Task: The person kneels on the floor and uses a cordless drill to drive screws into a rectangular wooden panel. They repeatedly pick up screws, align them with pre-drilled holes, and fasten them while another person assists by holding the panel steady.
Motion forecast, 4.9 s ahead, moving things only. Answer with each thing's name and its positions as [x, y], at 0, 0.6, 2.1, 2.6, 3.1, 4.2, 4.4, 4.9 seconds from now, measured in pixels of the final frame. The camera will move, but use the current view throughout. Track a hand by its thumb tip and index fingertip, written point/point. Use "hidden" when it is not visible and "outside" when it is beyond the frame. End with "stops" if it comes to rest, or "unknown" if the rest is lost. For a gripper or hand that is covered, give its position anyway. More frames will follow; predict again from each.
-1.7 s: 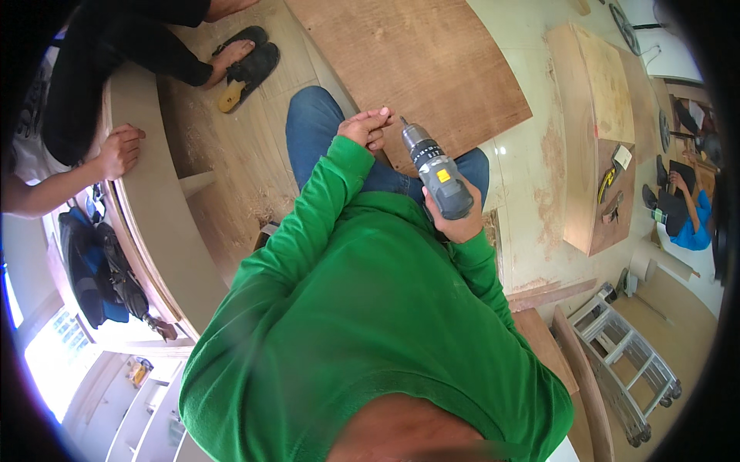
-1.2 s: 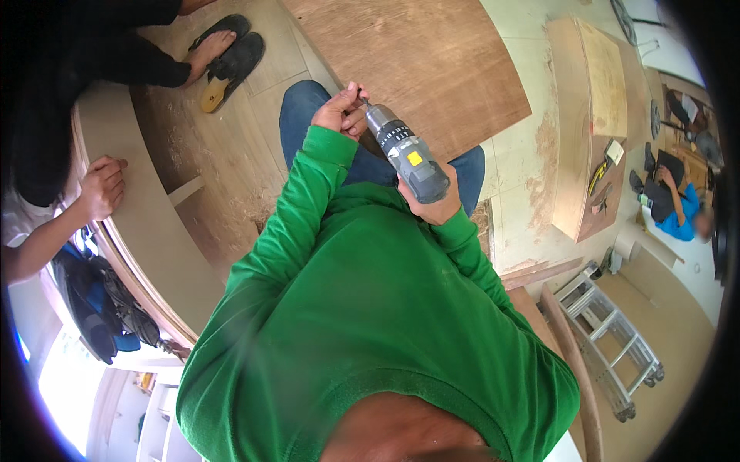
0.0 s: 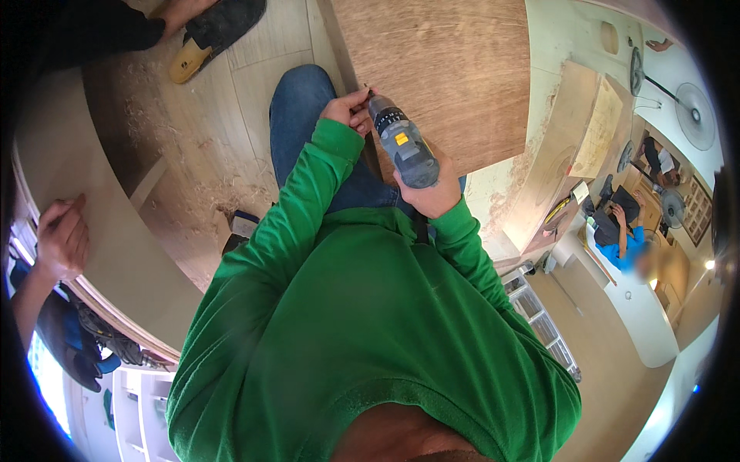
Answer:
grey and yellow cordless drill: [405, 144] [401, 128] [403, 126] [405, 137] [396, 127] [469, 236] [458, 229] [438, 228]
rectangular plywood panel box: [437, 72] [437, 72] [437, 72] [437, 72] [437, 72] [442, 89] [446, 116] [446, 116]
left hand: [363, 91]/[374, 94] [361, 78]/[370, 83] [365, 103]/[356, 80] [364, 109]/[357, 83] [364, 112]/[358, 85] [345, 65]/[338, 66] [361, 130]/[364, 121] [390, 155]/[386, 159]
right hand: [395, 172]/[403, 144] [393, 153]/[398, 132] [396, 151]/[402, 120] [401, 158]/[400, 131] [399, 151]/[407, 125] [451, 242]/[453, 235] [440, 241]/[440, 232] [422, 243]/[422, 237]

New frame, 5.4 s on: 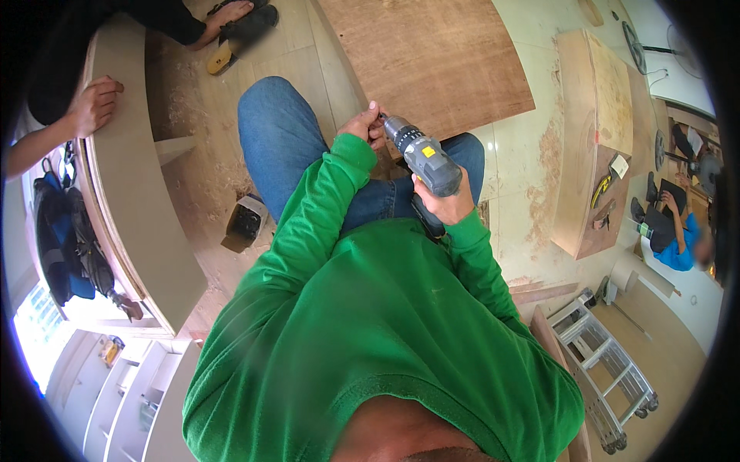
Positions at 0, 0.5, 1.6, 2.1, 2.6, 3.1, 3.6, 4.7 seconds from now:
grey and yellow cordless drill: [425, 159] [424, 160] [412, 119] [407, 111] [402, 101] [402, 102] [425, 46] [410, 115]
small black screw: [379, 113] [380, 116] [384, 96] [375, 94] [376, 93] [381, 96] [376, 111] [388, 117]
left hand: [371, 101]/[383, 115] [372, 100]/[383, 114] [374, 95]/[385, 94] [373, 108]/[377, 108] [390, 113]/[383, 113] [401, 128]/[394, 122] [393, 134]/[389, 146] [375, 96]/[384, 102]
right hand: [413, 183]/[416, 170] [411, 186]/[414, 170] [406, 142]/[410, 138] [400, 134]/[403, 128] [396, 127]/[402, 126] [392, 122]/[397, 120] [413, 66]/[419, 73] [401, 137]/[408, 123]

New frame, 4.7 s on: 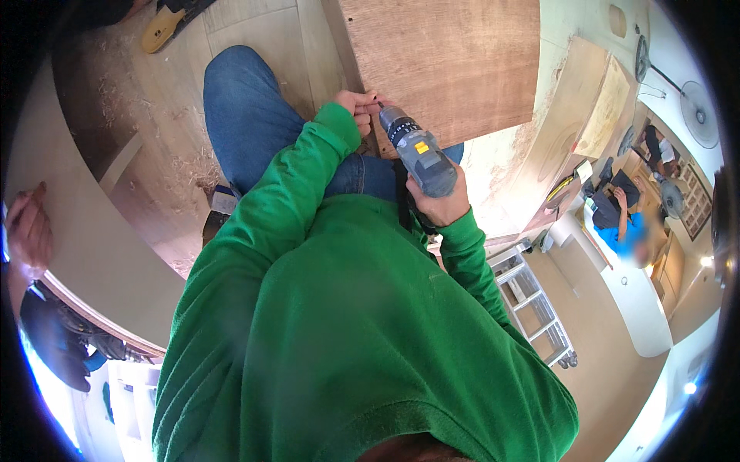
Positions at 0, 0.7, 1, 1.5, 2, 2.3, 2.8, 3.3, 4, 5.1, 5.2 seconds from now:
grey and yellow cordless drill: [420, 154] [416, 146] [418, 148] [407, 143] [422, 145] [421, 149] [421, 147] [412, 144] [412, 146] [408, 138] [409, 128]
left hand: [371, 91]/[382, 100] [369, 110]/[371, 115] [376, 119]/[369, 119] [375, 120]/[369, 119] [363, 98]/[369, 109] [374, 97]/[375, 105] [375, 96]/[376, 108] [378, 121]/[367, 119] [381, 133]/[374, 136] [372, 123]/[368, 123] [370, 117]/[364, 115]
right hand: [407, 181]/[415, 159] [405, 176]/[412, 153] [407, 177]/[414, 155] [404, 175]/[412, 141] [413, 176]/[420, 148] [410, 181]/[417, 151] [409, 178]/[416, 153] [411, 177]/[417, 139] [408, 177]/[414, 141] [409, 171]/[411, 135] [405, 158]/[408, 133]

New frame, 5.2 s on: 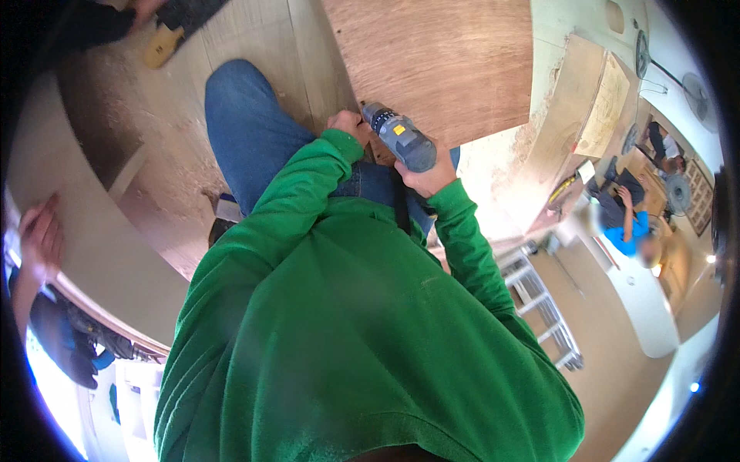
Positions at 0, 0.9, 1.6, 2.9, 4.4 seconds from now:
grey and yellow cordless drill: [401, 136] [492, 219] [491, 205] [410, 215] [392, 129]
rectangular plywood panel box: [434, 67] [427, 55] [388, 21] [398, 28] [398, 28]
small black screw: hidden hidden hidden [374, 146] [344, 93]
left hand: [366, 126]/[361, 123] [371, 106]/[351, 96] [276, 80]/[282, 84] [368, 139]/[372, 132] [335, 94]/[348, 84]
right hand: [398, 165]/[401, 141] [482, 217]/[479, 207] [476, 206]/[474, 197] [409, 236]/[412, 214] [394, 155]/[390, 137]

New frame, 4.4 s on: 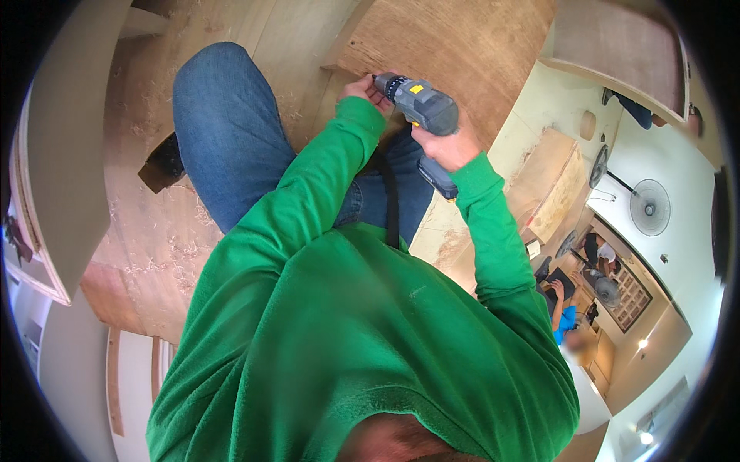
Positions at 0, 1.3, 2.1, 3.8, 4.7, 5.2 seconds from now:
grey and yellow cordless drill: [422, 104] [424, 93] [425, 95] [448, 144] [439, 124] [438, 129]
left hand: [365, 73]/[380, 70] [351, 66]/[337, 59] [350, 70]/[342, 63] [360, 71]/[348, 58] [181, 149]/[172, 142] [168, 144]/[162, 145]
right hand: [414, 128]/[414, 113] [419, 120]/[418, 99] [422, 119]/[430, 101] [422, 154]/[424, 146] [418, 137]/[418, 129] [416, 140]/[417, 131]

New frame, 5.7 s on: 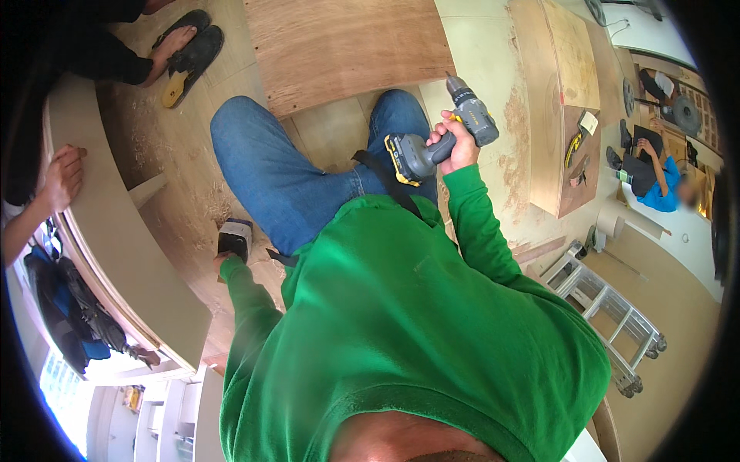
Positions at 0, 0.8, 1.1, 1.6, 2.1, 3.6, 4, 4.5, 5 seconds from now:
grey and yellow cordless drill: [468, 118] [459, 99] [463, 101] [452, 109] [442, 144] [421, 121] [413, 109] [416, 103] [421, 90]
small black screw: hidden hidden [224, 261] [268, 145] [370, 104] [380, 98] [376, 93] [377, 93] [374, 83]
left hand: [228, 251]/[226, 252] [217, 276]/[225, 276] [209, 256]/[221, 263] [251, 151]/[263, 144] [359, 99]/[368, 106] [373, 97]/[383, 96] [368, 92]/[379, 91] [371, 94]/[380, 93] [373, 99]/[381, 102]
right hand: [447, 120]/[443, 114] [445, 105]/[438, 99] [446, 105]/[440, 100] [428, 118]/[426, 108] [425, 166]/[426, 156] [426, 143]/[422, 123] [419, 128]/[416, 113] [420, 123]/[419, 112] [422, 108]/[423, 101]

